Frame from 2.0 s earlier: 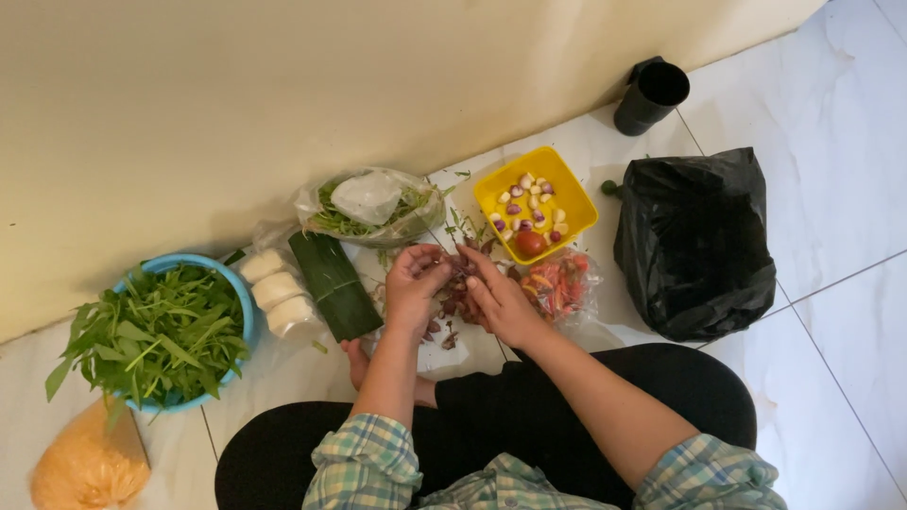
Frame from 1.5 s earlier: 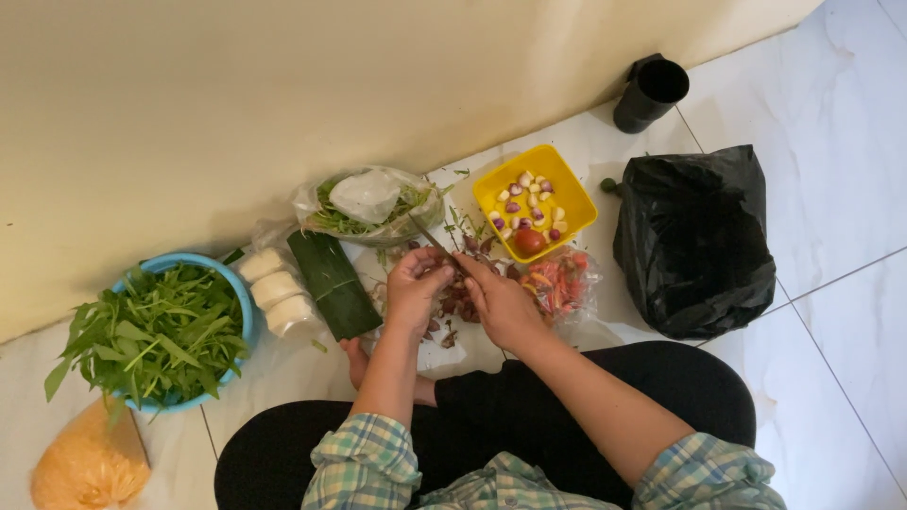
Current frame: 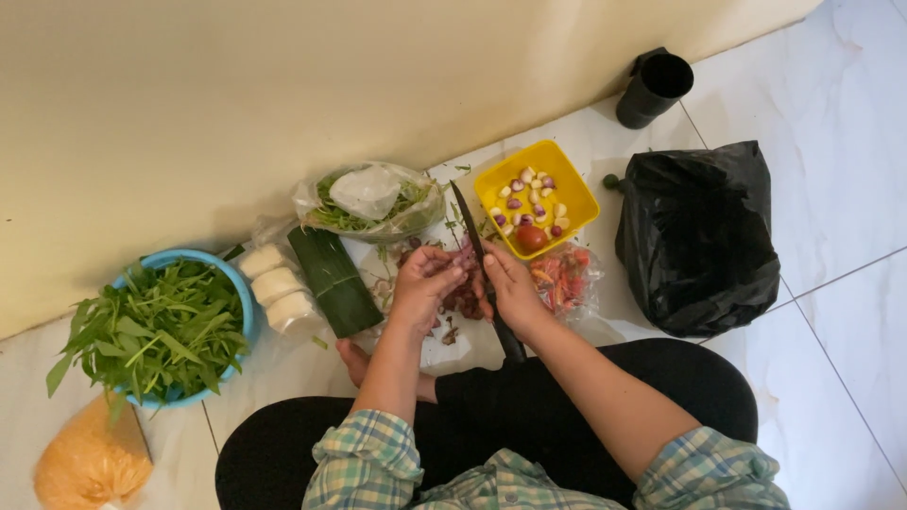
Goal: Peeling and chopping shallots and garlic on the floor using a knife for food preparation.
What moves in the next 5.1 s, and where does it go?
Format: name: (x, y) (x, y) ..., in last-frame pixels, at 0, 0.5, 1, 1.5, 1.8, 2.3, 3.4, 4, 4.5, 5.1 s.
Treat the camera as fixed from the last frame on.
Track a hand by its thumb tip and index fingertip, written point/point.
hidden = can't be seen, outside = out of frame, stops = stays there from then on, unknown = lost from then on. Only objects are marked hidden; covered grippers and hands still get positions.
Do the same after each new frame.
black kitchen knife: (483, 269) (485, 276) (497, 267) (511, 259) (511, 255) (502, 258) (448, 286) (459, 274) (473, 275) (468, 278)
small purple shallot: (462, 259) (466, 241) hidden hidden hidden hidden hidden hidden hidden hidden
garlic clove: hidden hidden hidden hidden hidden (447, 264) (433, 280) (451, 277) (457, 274) (450, 277)
left hand: (460, 270)/(446, 260) (464, 252)/(465, 228) (458, 274)/(466, 258) (469, 297)/(466, 255) (454, 287)/(456, 265) (469, 276)/(453, 253) (437, 272)/(430, 258) (460, 283)/(445, 266) (465, 286)/(452, 266) (454, 278)/(449, 266)
right hand: (492, 257)/(476, 239) (484, 265)/(471, 259) (499, 250)/(494, 249) (518, 240)/(511, 238) (520, 238)/(513, 234) (509, 241)/(501, 236) (457, 297)/(445, 264) (465, 282)/(467, 275) (483, 260)/(471, 274) (474, 265)/(467, 278)

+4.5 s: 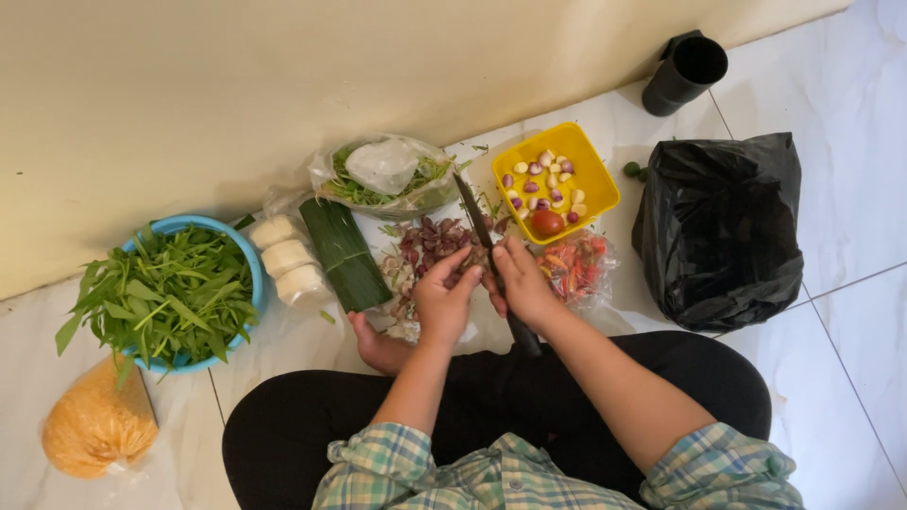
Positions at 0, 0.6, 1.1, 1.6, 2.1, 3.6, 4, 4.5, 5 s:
black kitchen knife: (492, 261) (487, 263) (494, 262) (488, 264) (495, 257) (480, 263) (487, 254) (473, 260) (487, 249)
garlic clove: (475, 259) (468, 262) (464, 253) (467, 257) (453, 250) stops
left hand: (482, 272)/(469, 250) (472, 263)/(466, 251) (452, 250)/(460, 252) (469, 260)/(465, 245) (446, 249)/(444, 234) (448, 253)/(440, 238) (447, 247)/(443, 227) (454, 256)/(440, 237) (454, 252)/(442, 229)
right hand: (503, 246)/(490, 260) (495, 250)/(486, 263) (503, 242)/(492, 245) (498, 247)/(490, 259) (502, 250)/(487, 245) (483, 270)/(462, 252) (499, 253)/(479, 236) (479, 275)/(467, 241) (499, 255)/(483, 232)

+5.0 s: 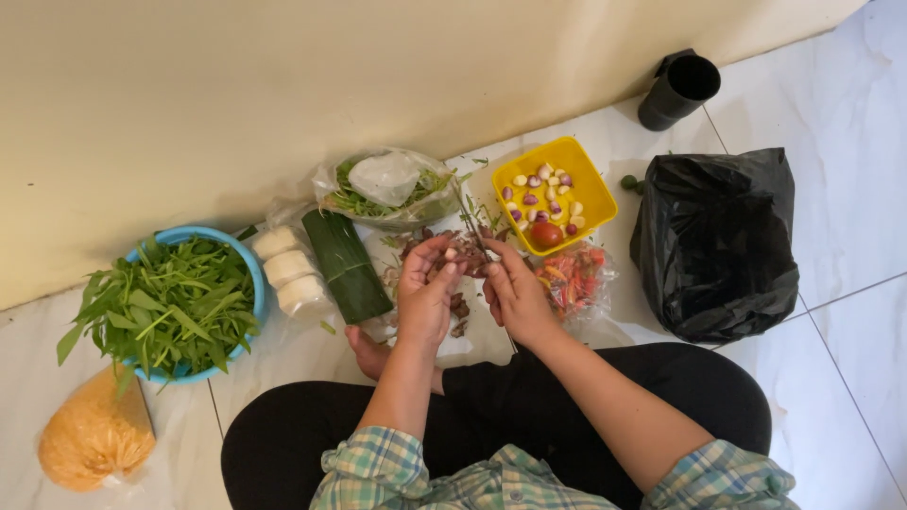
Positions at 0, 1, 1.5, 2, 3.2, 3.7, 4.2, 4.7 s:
black kitchen knife: (488, 259) (470, 269) (470, 270) (480, 265) (487, 269) (491, 273) (486, 290) (491, 320)
garlic clove: (452, 254) (445, 254) (460, 265) (469, 265) (436, 270) (445, 252) (470, 206) hidden
left hand: (455, 262)/(443, 239) (449, 262)/(435, 246) (465, 267)/(454, 254) (474, 274)/(463, 255) (424, 253)/(437, 246) (443, 270)/(438, 247) (466, 201)/(469, 185) (500, 219)/(500, 214)
right hand: (500, 265)/(484, 243) (475, 287)/(465, 246) (474, 285)/(475, 258) (494, 266)/(486, 260) (496, 266)/(493, 246) (496, 267)/(495, 265) (489, 280)/(489, 284) (479, 292)/(480, 300)

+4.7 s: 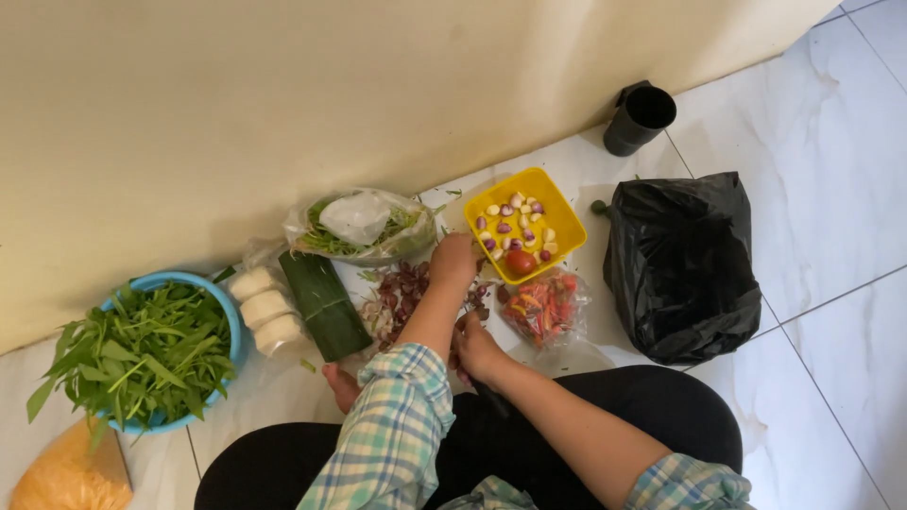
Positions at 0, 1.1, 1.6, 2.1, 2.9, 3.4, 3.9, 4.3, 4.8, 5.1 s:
black kitchen knife: (468, 354) (465, 317) (455, 316) (444, 315) (445, 319) (464, 302) (453, 306) (438, 312) (451, 313) (458, 309)
small garlic clove: hidden (412, 285) (436, 314) (428, 303) (429, 302) (425, 292) (425, 294) (428, 301) (437, 305) (432, 300)
left hand: (473, 252)/(474, 247) (411, 289)/(410, 278) (451, 319)/(443, 305) (427, 305)/(422, 298) (419, 301)/(418, 293) (420, 299)/(423, 286) (419, 303)/(415, 287) (424, 301)/(417, 294) (437, 308)/(429, 297) (425, 306)/(421, 293)
right hand: (455, 327)/(456, 333) (464, 295)/(458, 302) (461, 301)/(452, 303) (450, 319)/(433, 294) (453, 306)/(436, 300) (474, 288)/(456, 278) (453, 315)/(447, 284) (440, 326)/(430, 294) (444, 313)/(442, 296) (455, 304)/(453, 281)

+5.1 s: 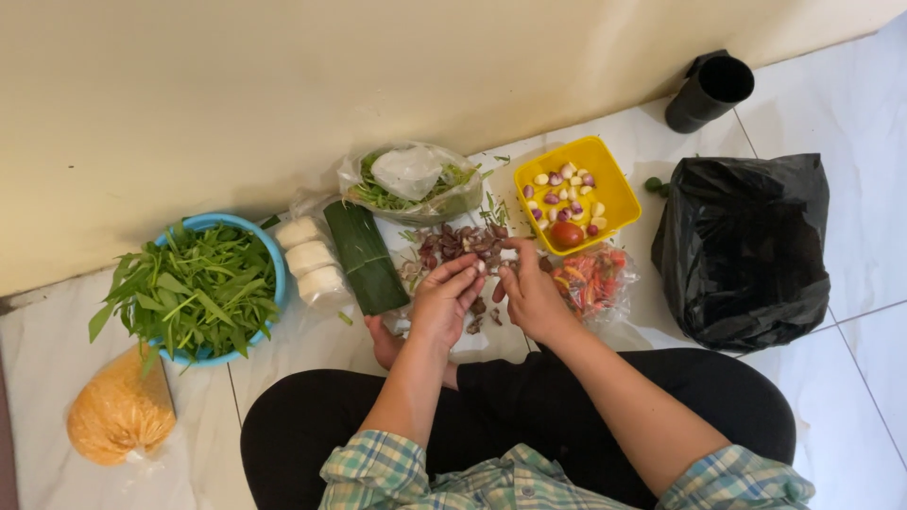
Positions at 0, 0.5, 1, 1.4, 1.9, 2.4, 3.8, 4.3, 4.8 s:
black kitchen knife: (510, 275) (551, 245) (582, 230) (570, 235) (588, 228) (594, 223) (552, 246) (495, 278) (494, 271)
left hand: (474, 270)/(470, 257) (479, 283)/(480, 245) (466, 264)/(476, 248) (465, 253)/(466, 245) (498, 217)/(486, 206) (524, 220)/(521, 219) (475, 265)/(475, 236) (482, 270)/(462, 252) (464, 256)/(462, 236)
right hand: (508, 269)/(506, 247) (529, 242)/(537, 233) (566, 239)/(603, 196) (551, 243)/(561, 201) (565, 236)/(580, 194) (573, 228)/(587, 191) (561, 236)/(550, 207) (506, 285)/(479, 254) (510, 273)/(485, 247)

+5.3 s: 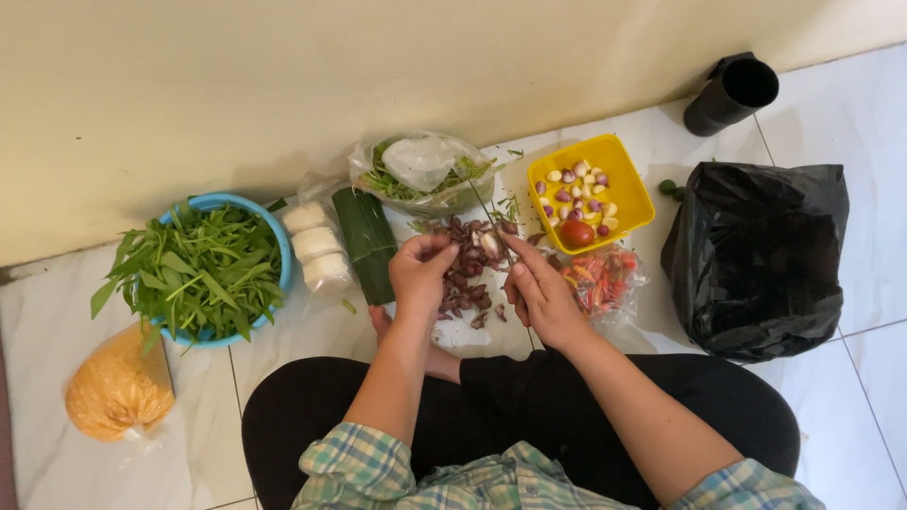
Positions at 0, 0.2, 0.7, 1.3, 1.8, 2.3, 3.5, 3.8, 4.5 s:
black kitchen knife: (513, 258) (510, 264) (523, 264) (528, 266) (611, 241) (534, 271) (504, 263) (505, 256) (519, 259)
plump garlic clove: (489, 244) (486, 250) (469, 248) (503, 264) hidden hidden hidden hidden hidden
small dark unpeeled shallot: hidden hidden hidden hidden hidden (497, 274) (491, 253) (499, 255) (507, 259)
left hand: (455, 249)/(443, 242) (472, 250)/(465, 232) (468, 247)/(475, 232) (496, 264)/(495, 252) (500, 293)/(504, 283) (508, 285)/(505, 266) (487, 256)/(477, 244) (500, 260)/(488, 249) (507, 266)/(498, 246)
right hand: (524, 266)/(504, 240) (519, 270)/(500, 244) (535, 257)/(513, 236) (509, 270)/(508, 253) (592, 217)/(602, 214) (508, 276)/(517, 273) (513, 276)/(500, 243) (510, 271)/(507, 257) (531, 252)/(516, 250)

